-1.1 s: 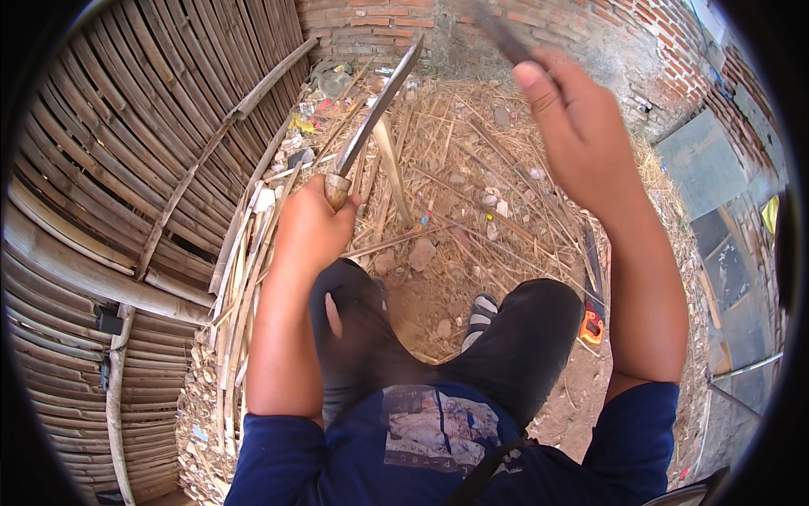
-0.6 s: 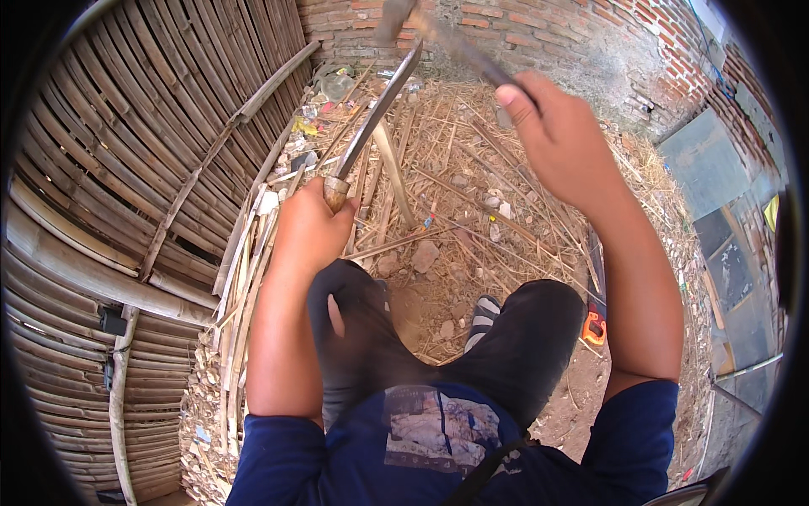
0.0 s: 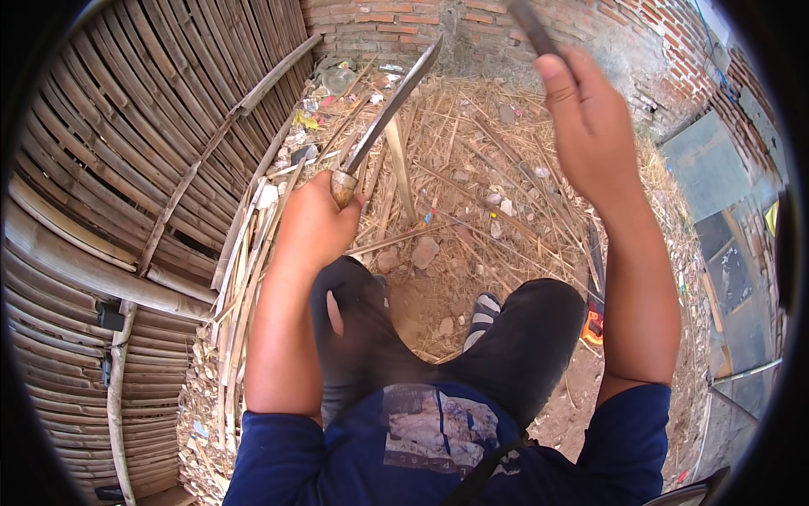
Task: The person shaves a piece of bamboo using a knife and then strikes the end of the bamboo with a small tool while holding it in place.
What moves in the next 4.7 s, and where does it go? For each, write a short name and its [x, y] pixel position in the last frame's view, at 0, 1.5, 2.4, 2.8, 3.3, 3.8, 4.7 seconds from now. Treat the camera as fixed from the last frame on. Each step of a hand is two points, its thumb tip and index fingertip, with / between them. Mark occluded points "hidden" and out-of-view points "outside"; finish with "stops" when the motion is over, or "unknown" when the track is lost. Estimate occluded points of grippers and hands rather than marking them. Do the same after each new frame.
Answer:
hammer with dark handle: [531, 28] [454, 92] [507, 71] [598, 40] [557, 44] [513, 61] [522, 77]
right hand: [544, 58]/[538, 58] [490, 123]/[509, 133] [524, 127]/[530, 125] [587, 79]/[574, 74] [558, 81]/[548, 83] [531, 96]/[536, 106] [517, 114]/[516, 119]

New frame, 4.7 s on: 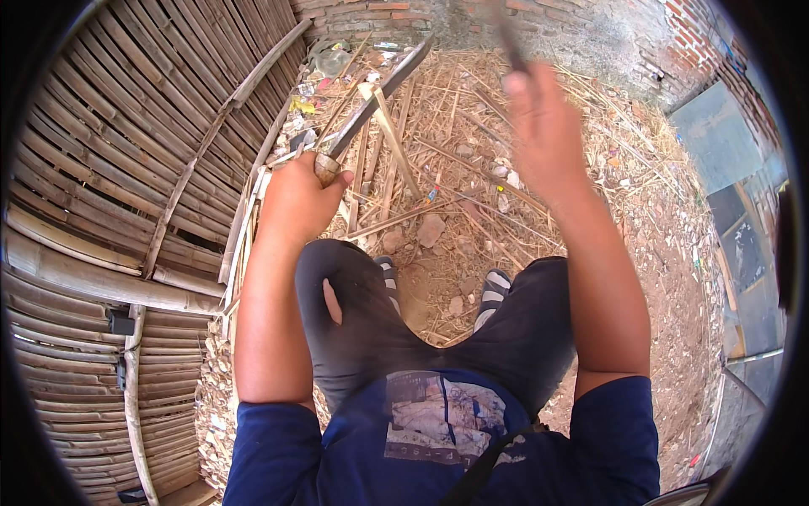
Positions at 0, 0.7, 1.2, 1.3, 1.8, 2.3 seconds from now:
machete with wooden handle: [368, 109] [390, 113] [385, 97] [387, 98] [399, 97] [404, 100]
hammer with dark handle: [509, 38] [453, 96] [538, 34] [474, 83] [503, 62] [533, 62]
pale bamboo strip: [393, 144] [407, 140] [404, 130] [407, 128] [417, 129] [420, 132]
left hand: [346, 178]/[320, 172] [363, 177]/[336, 179] [351, 159]/[329, 151] [353, 157]/[331, 148] [364, 156]/[341, 151] [368, 159]/[345, 157]
right hand: [505, 78]/[508, 85] [478, 135]/[490, 141] [537, 84]/[529, 64] [502, 115]/[502, 99] [518, 121]/[515, 105] [540, 122]/[534, 104]

